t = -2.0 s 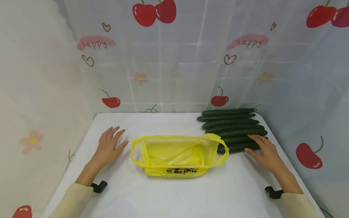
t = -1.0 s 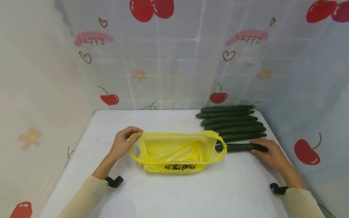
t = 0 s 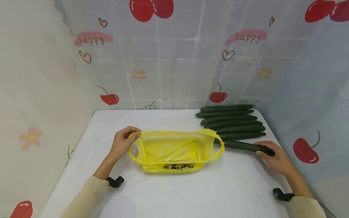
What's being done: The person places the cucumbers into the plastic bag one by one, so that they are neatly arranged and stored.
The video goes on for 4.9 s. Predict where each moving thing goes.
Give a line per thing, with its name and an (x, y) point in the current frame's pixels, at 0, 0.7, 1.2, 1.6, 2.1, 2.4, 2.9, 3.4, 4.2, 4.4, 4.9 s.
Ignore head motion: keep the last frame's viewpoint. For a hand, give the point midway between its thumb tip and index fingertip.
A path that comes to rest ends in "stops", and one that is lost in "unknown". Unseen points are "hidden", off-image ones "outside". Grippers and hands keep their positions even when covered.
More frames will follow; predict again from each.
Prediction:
green cucumber: (244, 146) (248, 136) (240, 132) (230, 133) (210, 134) (201, 134) (187, 139) (177, 140) (173, 141) (174, 140) (174, 138)
right hand: (257, 149) (262, 141) (256, 137) (247, 136) (227, 136) (216, 135) (199, 140) (187, 141) (184, 140) (185, 139) (186, 136)

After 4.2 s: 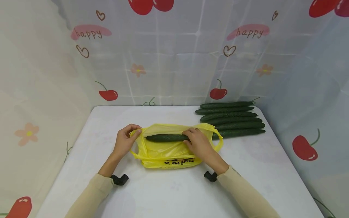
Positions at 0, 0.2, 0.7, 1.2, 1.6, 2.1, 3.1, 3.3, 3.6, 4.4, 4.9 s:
right hand: (184, 138) (184, 136) (186, 133) (188, 131) (199, 135) (228, 130) (247, 135) (247, 136) (248, 138) (249, 140) (260, 141)

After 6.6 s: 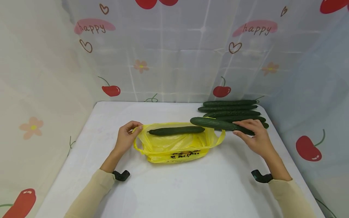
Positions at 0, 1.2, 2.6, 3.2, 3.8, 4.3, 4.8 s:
green cucumber: (222, 125) (187, 133) (176, 138) (178, 136) (180, 138) stops
right hand: (236, 128) (197, 134) (189, 138) (201, 135) (201, 138) (211, 131) (238, 123)

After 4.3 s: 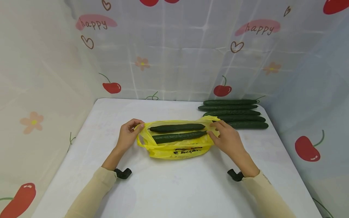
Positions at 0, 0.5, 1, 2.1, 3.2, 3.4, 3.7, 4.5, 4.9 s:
green cucumber: (242, 125) (242, 125) (242, 125) (243, 133) (245, 132) (246, 131) (249, 127) (242, 120) (227, 120)
right hand: (211, 130) (238, 122) (260, 124) (255, 132) (257, 135) (260, 134) (264, 132) (261, 125) (243, 123)

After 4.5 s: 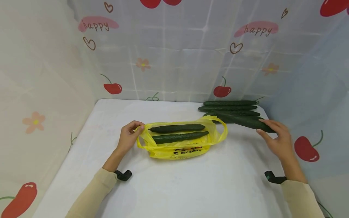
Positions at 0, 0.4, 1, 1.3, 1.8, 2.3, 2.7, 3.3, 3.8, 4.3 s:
green cucumber: (241, 121) (227, 120) (199, 125) (188, 127) (180, 129) (176, 130) (175, 130) (177, 130) stops
right hand: (260, 126) (243, 123) (218, 124) (208, 126) (193, 128) (188, 128) (188, 129) (193, 128) (225, 117) (245, 119)

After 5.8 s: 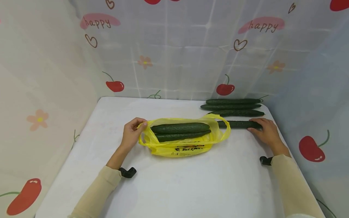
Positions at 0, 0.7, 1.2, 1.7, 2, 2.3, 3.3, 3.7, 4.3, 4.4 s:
green cucumber: (238, 125) (241, 126) (246, 125) (251, 120) (250, 116) (245, 115) (200, 129) (186, 132) (181, 138) (180, 138)
right hand: (251, 125) (255, 127) (263, 128) (270, 125) (271, 121) (266, 120) (221, 126) (207, 130) (195, 135) (195, 135)

